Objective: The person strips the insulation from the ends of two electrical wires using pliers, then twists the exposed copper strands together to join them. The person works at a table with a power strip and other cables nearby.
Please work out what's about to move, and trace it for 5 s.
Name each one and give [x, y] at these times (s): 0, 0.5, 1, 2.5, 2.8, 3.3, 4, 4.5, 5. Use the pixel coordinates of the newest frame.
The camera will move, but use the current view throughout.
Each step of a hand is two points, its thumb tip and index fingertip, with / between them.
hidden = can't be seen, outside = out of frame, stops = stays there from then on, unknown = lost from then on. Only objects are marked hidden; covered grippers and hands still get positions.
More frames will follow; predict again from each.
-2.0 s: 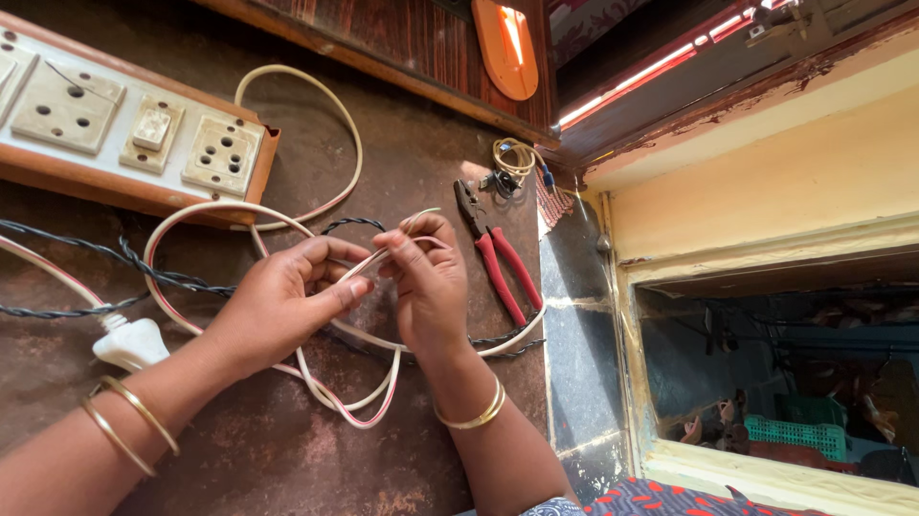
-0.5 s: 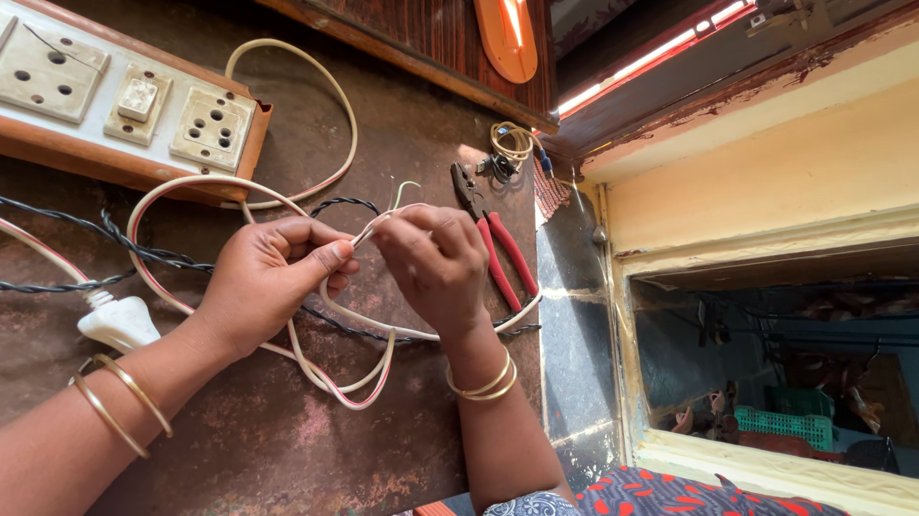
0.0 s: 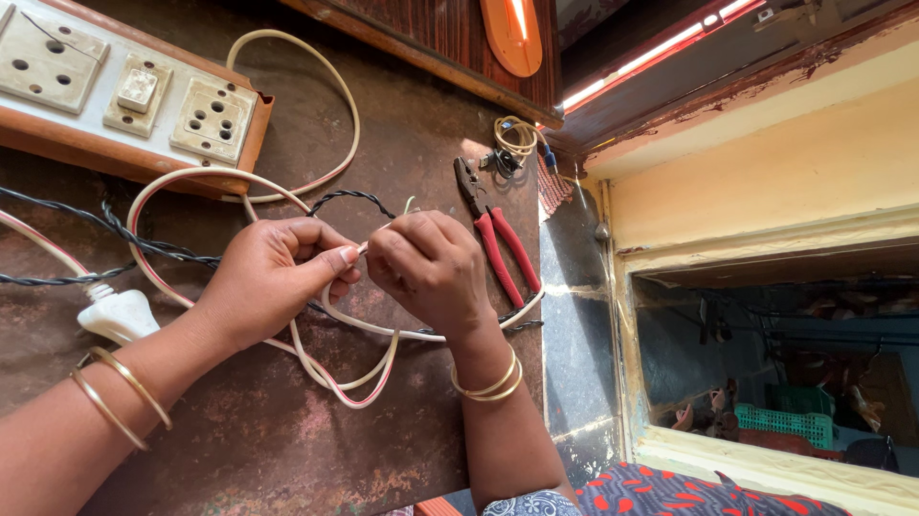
white cable with split wire ends: [359, 251] [352, 254] [348, 247] [348, 241] [355, 249] [349, 245] [358, 243] [373, 275] [362, 251]
left hand: [349, 254]/[357, 264] [340, 249]/[343, 265] [339, 254]/[330, 266] [331, 253]/[330, 263] [339, 264]/[344, 262] [327, 253]/[347, 258] [344, 257]/[361, 257] [346, 290]/[361, 282] [361, 269]/[365, 249]
right hand: [371, 249]/[378, 244] [361, 263]/[368, 256] [365, 261]/[372, 257] [380, 243]/[384, 232] [394, 233]/[418, 217] [388, 234]/[400, 209] [383, 238]/[421, 154] [409, 242]/[391, 171] [386, 240]/[404, 193]

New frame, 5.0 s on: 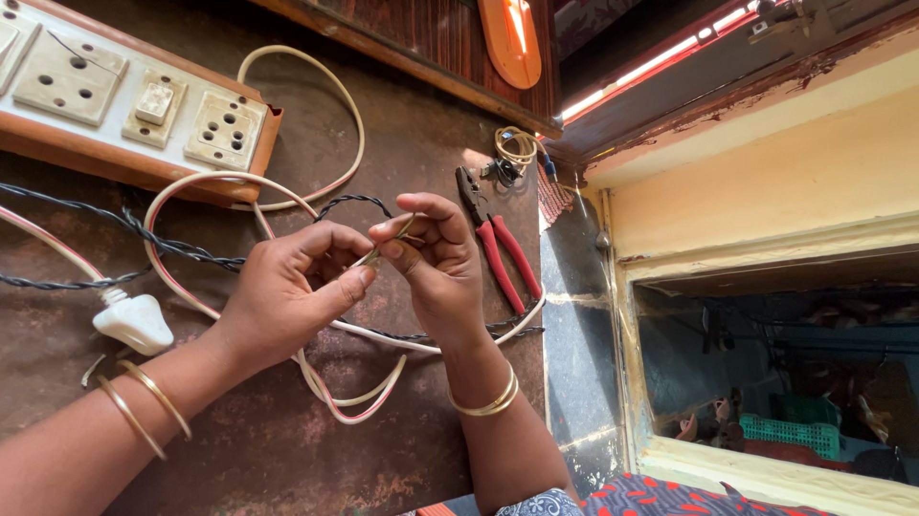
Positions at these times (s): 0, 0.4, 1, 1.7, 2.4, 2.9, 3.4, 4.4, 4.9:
red-handled pliers: [487, 226] [487, 226] [487, 226] [487, 226] [487, 226] [487, 226] [485, 225] [560, 192] [496, 222]
white cable with split wire ends: [366, 259] [372, 258] [354, 288] [338, 287] [334, 288] [350, 338] [337, 315] [336, 288] [343, 290]
left hand: [365, 277]/[369, 257] [361, 276]/[359, 258] [350, 260]/[366, 267] [326, 228]/[348, 240] [329, 233]/[345, 238] [356, 271]/[377, 240] [319, 226]/[344, 219] [321, 213]/[338, 191] [305, 207]/[339, 224]
right hand: [390, 248]/[407, 202] [400, 250]/[423, 221] [389, 246]/[416, 228] [368, 245]/[348, 230] [338, 271]/[321, 277] [361, 242]/[354, 235] [477, 265]/[508, 244] [558, 262]/[556, 223] [464, 305]/[478, 294]

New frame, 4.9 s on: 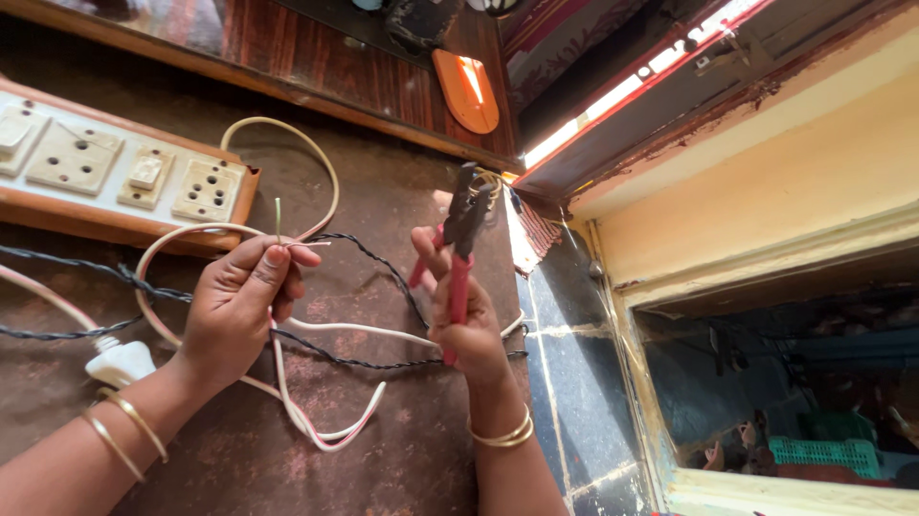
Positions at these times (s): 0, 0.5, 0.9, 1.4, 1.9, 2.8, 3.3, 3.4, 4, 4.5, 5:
red-handled pliers: [458, 251] [370, 280] [363, 286] [363, 288] [369, 293] [370, 303] [374, 301] [375, 301] [432, 270] [415, 248] [373, 284]
white cable with split wire ends: [319, 327] [316, 323] [320, 326] [316, 332] [328, 344] [329, 350] [336, 351] [338, 351] [329, 345] [327, 335] [326, 328]
left hand: [279, 253]/[313, 266] [273, 254]/[300, 274] [298, 285]/[318, 273] [299, 299]/[312, 270] [315, 314]/[328, 273] [332, 333]/[335, 275] [342, 326]/[340, 273] [337, 320]/[343, 276] [305, 280]/[324, 297] [280, 263]/[297, 262] [300, 284]/[307, 274]
right hand: [437, 332]/[447, 319] [385, 341]/[365, 317] [388, 349]/[386, 337] [394, 342]/[380, 322] [394, 314]/[397, 309] [392, 297]/[409, 260] [377, 308]/[412, 279] [379, 304]/[412, 278] [409, 304]/[426, 271] [405, 305]/[400, 272] [366, 350]/[397, 342]

